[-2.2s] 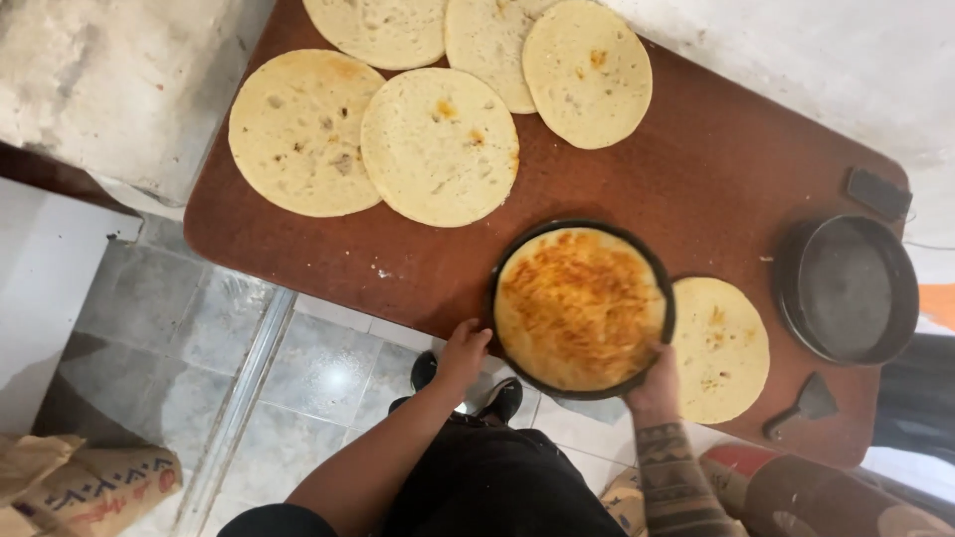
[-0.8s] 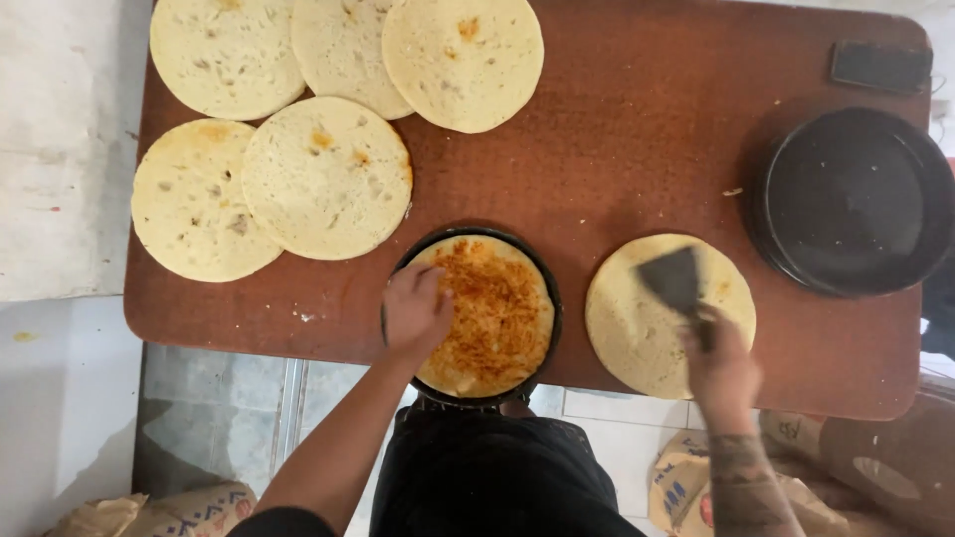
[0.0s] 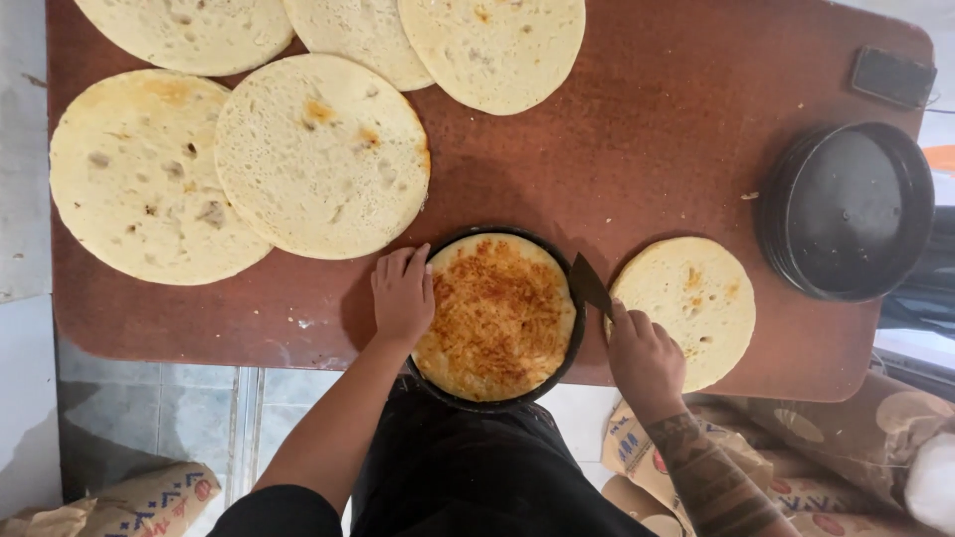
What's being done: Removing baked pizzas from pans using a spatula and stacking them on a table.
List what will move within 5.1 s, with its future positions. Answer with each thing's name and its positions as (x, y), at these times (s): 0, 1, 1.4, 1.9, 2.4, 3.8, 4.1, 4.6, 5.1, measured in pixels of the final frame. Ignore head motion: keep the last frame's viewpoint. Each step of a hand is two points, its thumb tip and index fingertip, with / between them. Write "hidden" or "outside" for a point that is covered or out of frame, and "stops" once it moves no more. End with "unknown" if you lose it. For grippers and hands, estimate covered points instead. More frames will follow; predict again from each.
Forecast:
metal spatula with wooden handle: (595, 291) (600, 276) (603, 279) (611, 281) (602, 289) (605, 275) (600, 269) (587, 272) (572, 258)
left hand: (426, 264)/(427, 247) (451, 266)/(448, 244) (557, 276)/(563, 264) (550, 281)/(556, 265) (548, 285)/(556, 264) (556, 267)/(551, 263) (553, 270)/(548, 266) (542, 270)/(546, 250) (425, 263)/(428, 250)
right hand: (615, 326)/(618, 303) (616, 309)/(622, 287) (618, 312)/(626, 290) (625, 316)/(632, 298) (610, 326)/(623, 306) (621, 311)/(625, 292) (628, 295)/(622, 278) (614, 277)/(618, 267) (587, 266)/(596, 259)

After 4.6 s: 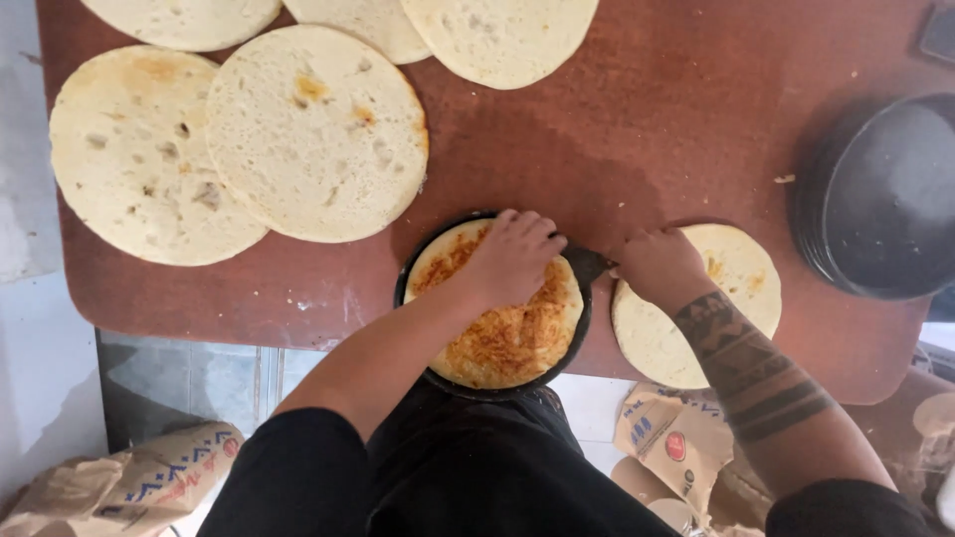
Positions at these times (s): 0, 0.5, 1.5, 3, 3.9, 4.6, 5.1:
round black pizza pan: (492, 306) (496, 303) (489, 304) (487, 307) (468, 327) stops
sauce-topped baked pizza base: (495, 303) (497, 299) (488, 301) (495, 304) (471, 324) stops
metal spatula with wooden handle: (592, 264) (579, 249) (568, 247) (565, 233) (557, 261) (567, 288) (537, 259)
left hand: (542, 262)/(548, 240) (423, 250)/(426, 236) (419, 274)/(412, 264) (431, 243)/(433, 238) (425, 252)/(425, 245) (397, 268)/(399, 272) (403, 270)/(403, 273)
right hand: (622, 270)/(627, 258) (593, 256)/(604, 249) (568, 255)/(575, 248) (568, 234)/(579, 231) (557, 267)/(571, 264) (564, 294)/(576, 292) (538, 268)/(560, 266)

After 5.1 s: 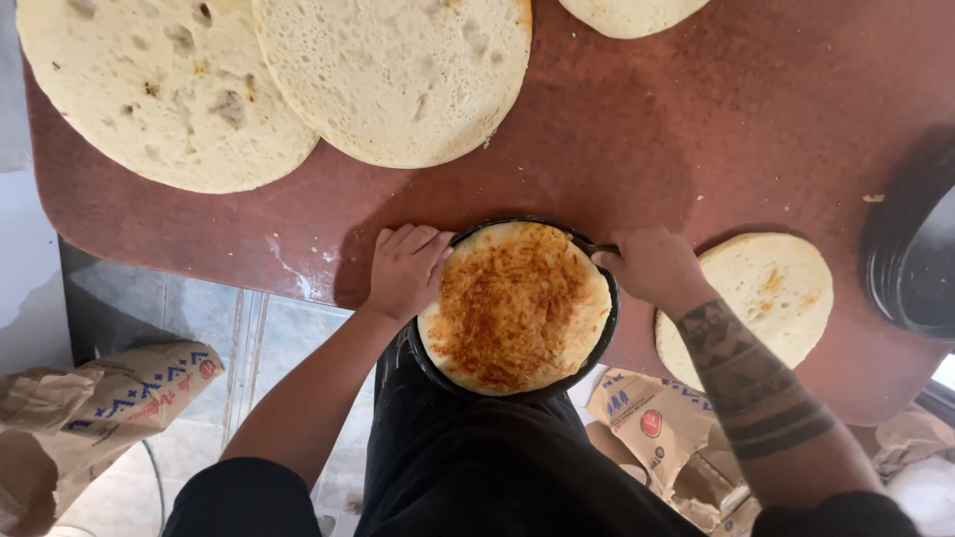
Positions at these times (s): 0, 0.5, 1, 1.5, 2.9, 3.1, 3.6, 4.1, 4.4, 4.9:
sauce-topped baked pizza base: (515, 307) (512, 313) (515, 314) (515, 321) (518, 327) (523, 320) (544, 304) (739, 131) outside outside
metal spatula with wooden handle: (597, 249) (557, 242) (592, 250) (607, 265) hidden hidden hidden hidden outside (880, 330)
left hand: (455, 244)/(451, 245) (462, 232)/(460, 240) (515, 267)/(532, 231) (544, 267)/(556, 251) (539, 293)/(550, 249) (503, 302)/(505, 233) (503, 295)/(493, 267) (825, 64)/(839, 31) outside (420, 268)/(394, 248)
right hand: (599, 260)/(620, 260) (564, 249)/(574, 241) (602, 254)/(619, 245) (629, 265)/(641, 267) (567, 290)/(558, 281) (583, 294)/(575, 283) (588, 276)/(591, 256) (810, 145)/(812, 122) outside (836, 348)/(823, 337)

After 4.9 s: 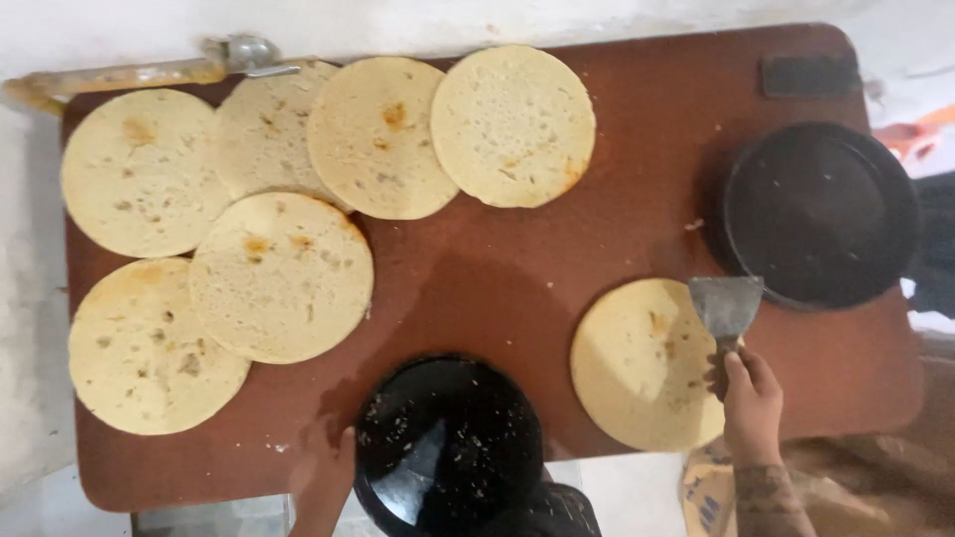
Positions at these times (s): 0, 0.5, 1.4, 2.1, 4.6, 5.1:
round black pizza pan: (448, 446) (427, 422) (443, 433) (447, 432) hidden hidden
metal spatula with wooden handle: (725, 324) (803, 396) (811, 398) (811, 398) hidden hidden
pale baked pizza base: (657, 364) (657, 364) (647, 394) (624, 123) hidden hidden
left hand: (350, 427)/(332, 419) (345, 434)/(334, 440) (586, 370)/(566, 351) (419, 359)/(398, 335) unknown
right hand: (731, 354)/(722, 348) (776, 423)/(793, 412) (717, 409)/(724, 413) (673, 401)/(665, 393) unknown

